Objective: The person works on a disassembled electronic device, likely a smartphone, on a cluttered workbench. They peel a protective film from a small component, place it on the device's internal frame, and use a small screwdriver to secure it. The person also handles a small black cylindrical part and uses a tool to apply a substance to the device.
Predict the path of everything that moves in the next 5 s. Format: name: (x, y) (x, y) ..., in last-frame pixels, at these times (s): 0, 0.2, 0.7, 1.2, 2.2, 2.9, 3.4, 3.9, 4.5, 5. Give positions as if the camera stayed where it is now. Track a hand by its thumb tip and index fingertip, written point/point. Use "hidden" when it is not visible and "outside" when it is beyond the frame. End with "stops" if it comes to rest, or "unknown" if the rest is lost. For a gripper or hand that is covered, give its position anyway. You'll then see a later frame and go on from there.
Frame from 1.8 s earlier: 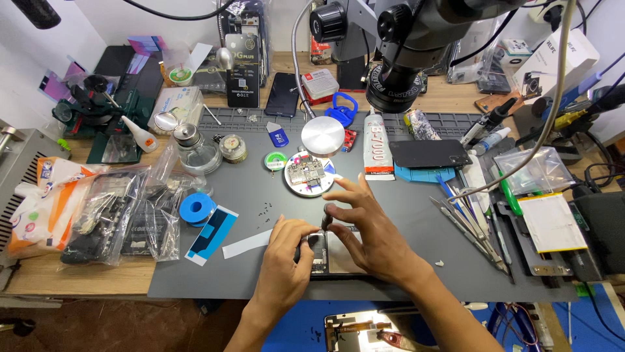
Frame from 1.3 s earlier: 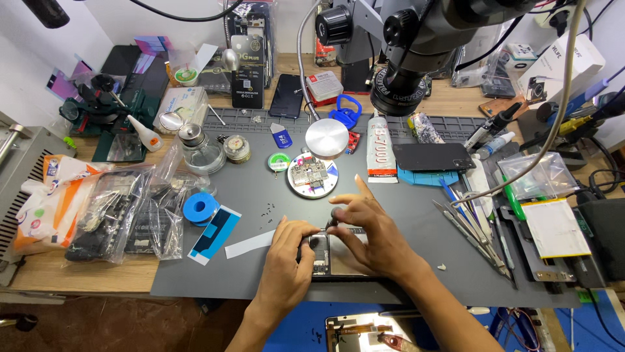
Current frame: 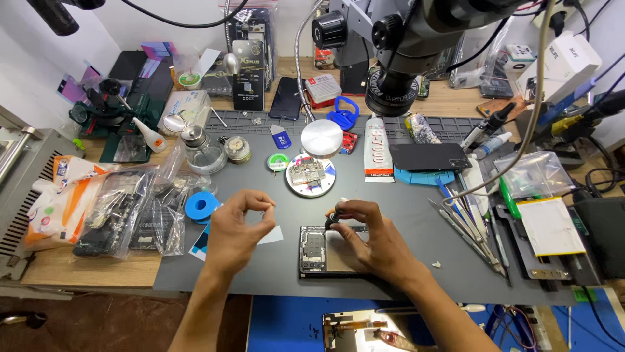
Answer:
small dark grey precision screwdriver: (334, 216) (351, 221) (349, 246) (345, 247) (353, 253) (338, 259) (343, 250) stops
left hand: (272, 213)/(268, 212) (302, 252)/(289, 237) (320, 273)/(311, 251) (327, 274)/(319, 254) (302, 270)/(302, 254) (301, 267)/(305, 254) (305, 262)/(301, 251) (319, 271)/(313, 255) (322, 272)/(317, 256) (324, 273)/(319, 256)
right hand: (336, 227)/(341, 205) (353, 232)/(376, 207) (350, 259)/(371, 225) (341, 269)/(361, 235) (353, 269)/(384, 237) (337, 276)/(368, 246) (334, 269)/(374, 240) (332, 269)/(356, 239) stops

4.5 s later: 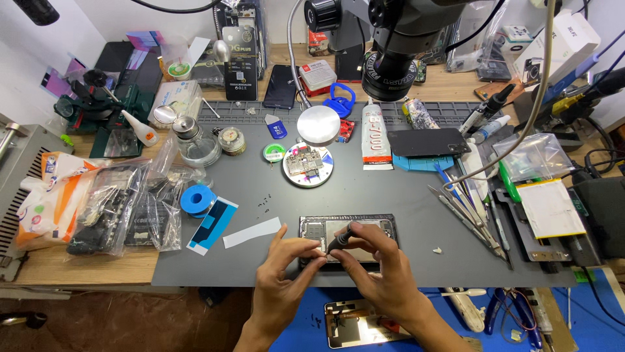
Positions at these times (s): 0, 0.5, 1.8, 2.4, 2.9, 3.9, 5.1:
small dark grey precision screwdriver: (341, 238) (340, 239) (337, 240) (334, 240) (335, 240) (325, 251) (325, 250)
left hand: (324, 261)/(318, 245) (326, 262)/(320, 245) (302, 250)/(308, 239) (299, 248)/(304, 231) (298, 248)/(303, 230) (318, 269)/(304, 213) (314, 267)/(299, 211)
right hand: (337, 258)/(354, 228) (338, 259)/(353, 229) (334, 259)/(346, 228) (332, 259)/(342, 227) (332, 260)/(343, 227) (331, 260)/(319, 250) (320, 264)/(320, 250)

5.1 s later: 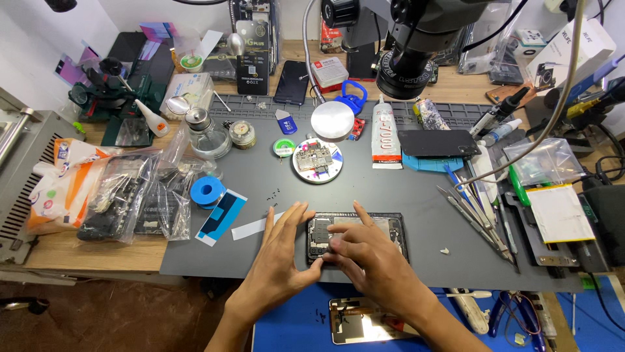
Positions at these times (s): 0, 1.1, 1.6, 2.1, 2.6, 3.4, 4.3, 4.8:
small dark grey precision screwdriver: (334, 244) (371, 213) (338, 197) (332, 200) (324, 199) (319, 200) (315, 202) (316, 205)
left hand: (321, 262)/(309, 206) (275, 189)/(275, 189) (300, 216)/(293, 207) (305, 217)/(297, 212) (312, 218)/(308, 208) (283, 208)/(288, 197) (254, 198)/(262, 186) (271, 188)/(274, 187)
right hand: (329, 259)/(330, 244) (368, 228)/(392, 202) (334, 213)/(359, 183) (327, 218)/(353, 188) (322, 217)/(333, 185) (319, 218)/(323, 189) (326, 208)/(314, 195) (322, 212)/(312, 198)

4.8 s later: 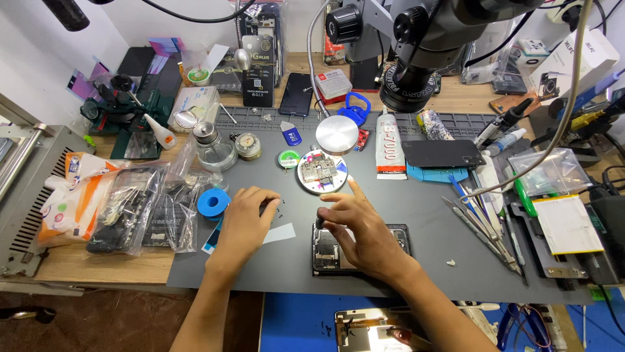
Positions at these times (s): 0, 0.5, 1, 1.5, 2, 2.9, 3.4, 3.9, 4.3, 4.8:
small dark grey precision screwdriver: (321, 218) (321, 215) (320, 215) (359, 218) (340, 236) (333, 262) (323, 270) (330, 253) (367, 214) (341, 233)
tiny black screw: hidden hidden hidden (299, 218) hidden hidden hidden hidden hidden (313, 234)
left hand: (276, 200)/(279, 199) (279, 200)/(282, 200) (285, 201)/(283, 203) (293, 217)/(284, 210) (298, 238)/(294, 229) (306, 247)/(292, 241) (312, 250)/(297, 250) (322, 243)/(306, 244) (307, 232)/(288, 228) (300, 233)/(287, 225)
right hand: (327, 224)/(317, 212) (324, 222)/(317, 208) (315, 217)/(306, 199) (353, 225)/(355, 213) (348, 241)/(334, 228) (335, 252)/(320, 245) (332, 257)/(322, 252) (322, 249)/(333, 244) (364, 220)/(377, 227) (346, 243)/(343, 225)

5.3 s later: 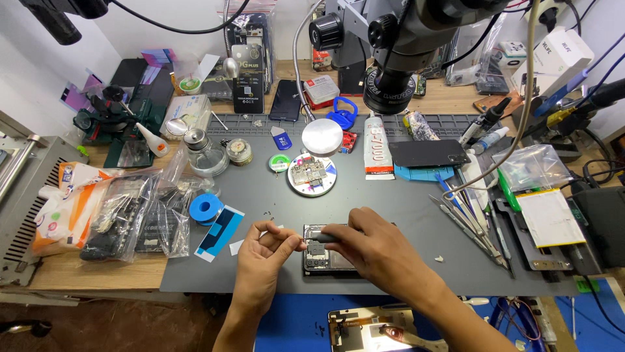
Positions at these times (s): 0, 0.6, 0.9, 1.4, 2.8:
small dark grey precision screwdriver: (326, 238) (326, 250) hidden hidden hidden
left hand: (295, 238)/(277, 234) (296, 269)/(286, 234) (304, 279)/(293, 238) stops
right hand: (329, 246)/(326, 228) (325, 258)/(324, 245) (329, 250)/(311, 248) (323, 253)/(310, 251) (312, 263)/(305, 258)

